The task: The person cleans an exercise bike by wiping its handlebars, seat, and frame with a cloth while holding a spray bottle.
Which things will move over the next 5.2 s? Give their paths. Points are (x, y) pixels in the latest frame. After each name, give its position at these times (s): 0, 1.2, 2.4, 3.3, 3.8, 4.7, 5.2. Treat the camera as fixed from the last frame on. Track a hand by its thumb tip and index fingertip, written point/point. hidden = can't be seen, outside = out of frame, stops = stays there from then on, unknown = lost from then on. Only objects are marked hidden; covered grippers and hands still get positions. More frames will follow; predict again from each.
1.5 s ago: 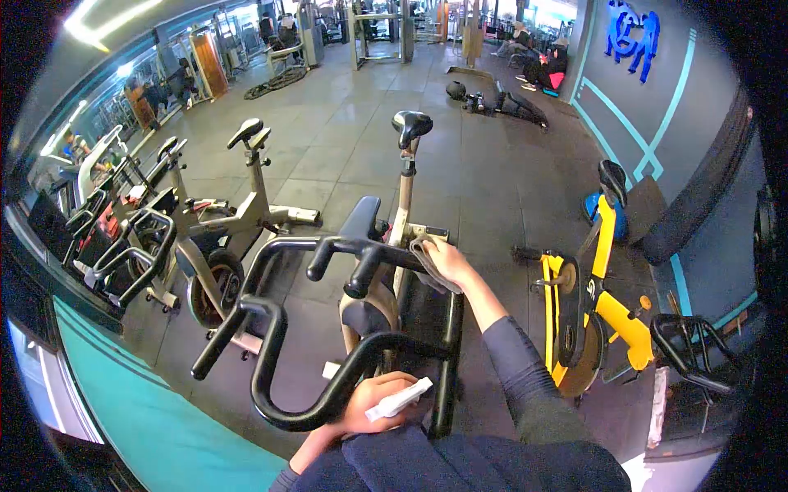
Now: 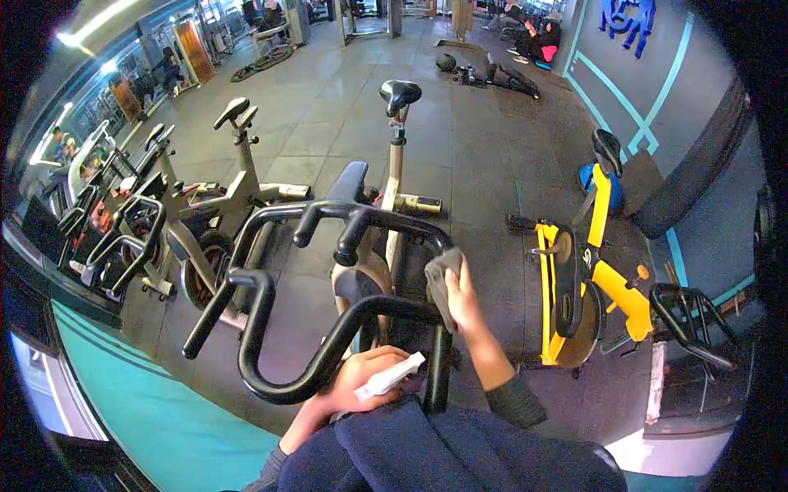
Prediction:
gray cleaning cloth: (441, 285) (444, 305) (434, 245) (438, 256) (396, 228) (442, 305) (417, 244)
right hand: (446, 271)/(460, 254) (447, 289)/(457, 271) (419, 219)/(416, 218) (434, 230)/(438, 219) (373, 201)/(372, 214) (439, 296)/(464, 273) (409, 220)/(420, 215)

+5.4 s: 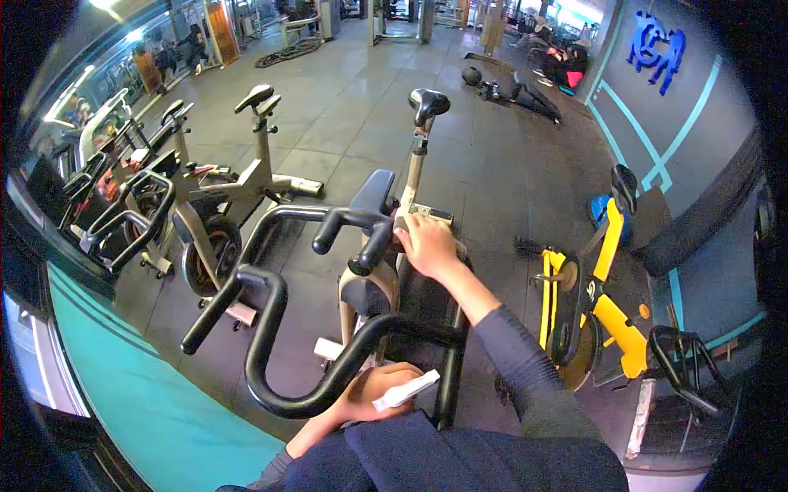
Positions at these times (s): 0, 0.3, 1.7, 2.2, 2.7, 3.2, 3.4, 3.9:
clear spray bottle with white trigger: (405, 394) (391, 400) (395, 391) (385, 400) (385, 405) (375, 426) (376, 423) outside
gray cleaning cloth: (412, 236) (429, 244) (464, 325) (414, 209) (358, 216) (365, 222) (378, 247) (586, 313)
left hand: (410, 409)/(422, 385) (398, 416)/(410, 387) (396, 408)/(413, 385) (389, 420)/(400, 391) (388, 424)/(400, 391) (385, 441)/(395, 413) (389, 435)/(394, 409) outside/(453, 491)
right hand: (399, 231)/(407, 220) (400, 214)/(397, 231) (482, 294)/(461, 301) (424, 194)/(415, 168) (347, 211)/(349, 191) (363, 218)/(368, 205) (379, 241)/(381, 227) (605, 292)/(589, 280)

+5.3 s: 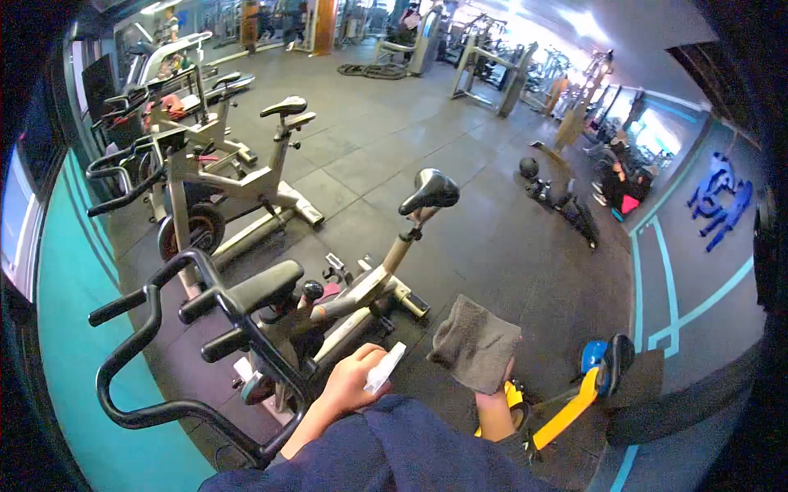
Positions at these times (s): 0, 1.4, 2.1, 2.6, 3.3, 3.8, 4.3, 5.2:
clear spray bottle with white trigger: (383, 373) (435, 232) (424, 220) (413, 222) stops
gray cleaning cloth: (474, 343) (521, 221) (516, 194) (444, 184) (442, 181) (434, 180) (445, 189) (439, 188)
left hand: (387, 384)/(389, 357) (443, 222)/(437, 214) (429, 213)/(426, 205) (420, 214)/(418, 210) (416, 218)/(417, 211) (416, 219)/(418, 211) stops
right hand: (519, 334)/(485, 316) (543, 215)/(530, 211) (533, 193)/(521, 191) (435, 191)/(436, 176) (432, 184)/(435, 169) (430, 170)/(429, 165) (435, 200)/(435, 184) (428, 197)/(426, 182)

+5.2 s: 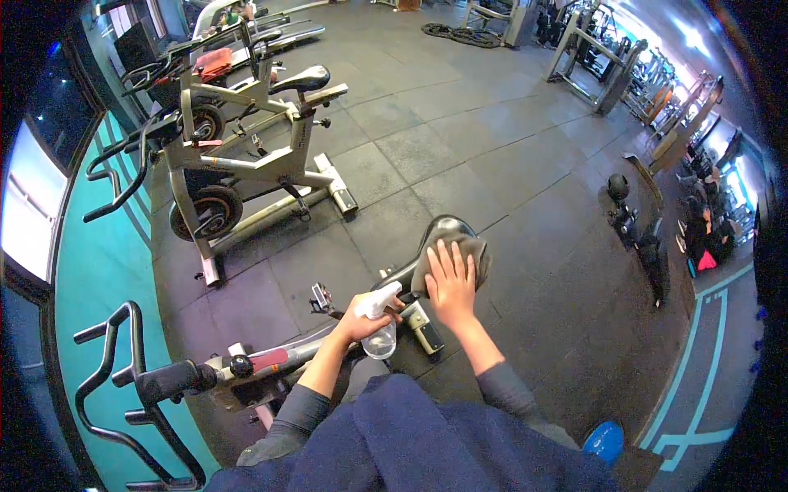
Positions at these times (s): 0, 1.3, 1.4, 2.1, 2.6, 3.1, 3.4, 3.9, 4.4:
clear spray bottle with white trigger: (379, 322) (337, 358) (327, 360) (334, 359) (365, 350) (374, 350) (382, 344) (368, 365) (372, 354)
gray cleaning cloth: (451, 264) (432, 251) (430, 242) (398, 282) (434, 233) (456, 263) (448, 247) (451, 238) (459, 254)
left hand: (387, 318)/(398, 298) (348, 360)/(347, 341) (340, 361)/(338, 342) (345, 359)/(345, 342) (377, 352)/(380, 333) (386, 353)/(391, 334) (394, 349)/(398, 328) (381, 369)/(385, 351) (385, 359)/(388, 340)
right hand: (427, 277)/(432, 251) (413, 248)/(415, 240) (415, 236)/(418, 230) (386, 286)/(389, 266) (428, 221)/(436, 214) (436, 270)/(448, 243) (438, 247)/(448, 221) (450, 231)/(464, 216) (440, 257)/(451, 231)

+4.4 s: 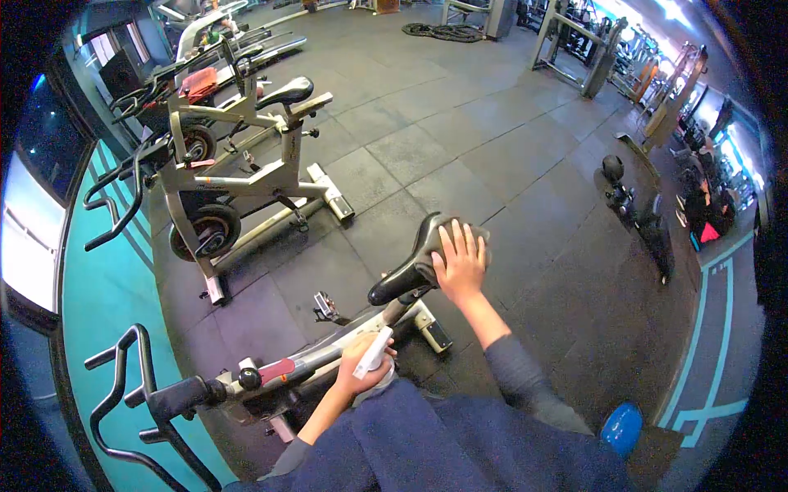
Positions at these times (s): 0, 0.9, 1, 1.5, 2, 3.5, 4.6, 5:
clear spray bottle with white trigger: (374, 357) (354, 371) (358, 368) (362, 360) (341, 378) (448, 372) (588, 305) (577, 276)
gray cleaning cloth: (453, 250) (392, 275) (389, 281) (427, 242) (441, 229) (541, 389) (622, 341) (616, 286)
left hand: (387, 360)/(389, 341) (367, 370)/(367, 351) (371, 370)/(371, 351) (376, 361)/(376, 341) (355, 377)/(352, 359) (457, 382)/(466, 367) (590, 316)/(597, 299) (584, 283)/(584, 269)
right hand: (435, 255)/(443, 228) (373, 288)/(379, 279) (361, 302)/(368, 291) (417, 231)/(421, 218) (440, 208)/(451, 207) (544, 415)/(534, 402) (624, 329)/(618, 319) (605, 279)/(604, 266)

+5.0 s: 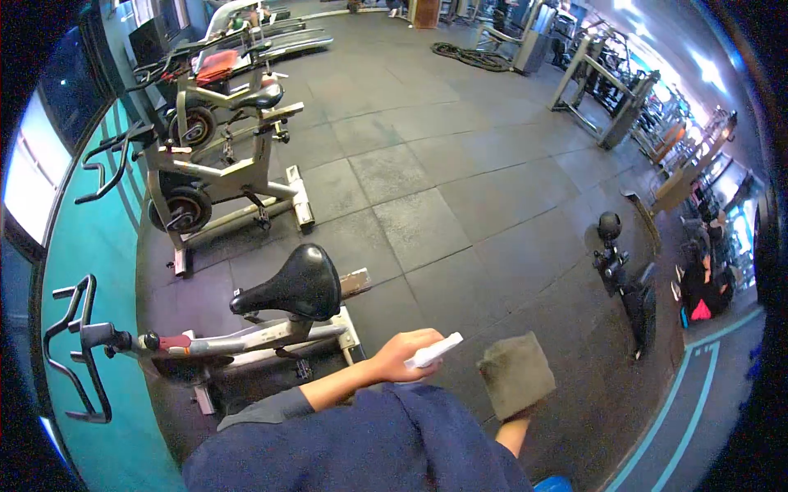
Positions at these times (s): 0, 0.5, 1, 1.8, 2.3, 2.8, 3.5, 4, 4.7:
clear spray bottle with white trigger: (431, 354) (462, 233) (450, 171) (362, 118) (284, 102) (270, 96) (262, 97) (259, 102) (246, 112)
gray cleaning cloth: (516, 374) (511, 267) (501, 203) (431, 123) (356, 96) (336, 93) (266, 88) (245, 104) (249, 100)
left hand: (437, 365)/(444, 349) (467, 243)/(471, 226) (451, 178)/(454, 163) (362, 111)/(351, 105) (287, 97)/(278, 95) (275, 93)/(268, 90) (267, 94)/(259, 95) (263, 99)/(256, 101) (248, 111)/(241, 110)
right hand: (502, 363)/(510, 346) (500, 266)/(504, 251) (489, 203)/(494, 192) (430, 111)/(417, 111) (360, 85)/(347, 88) (330, 96)/(327, 88) (262, 98)/(250, 95) (237, 109)/(229, 106) (245, 107)/(233, 103)

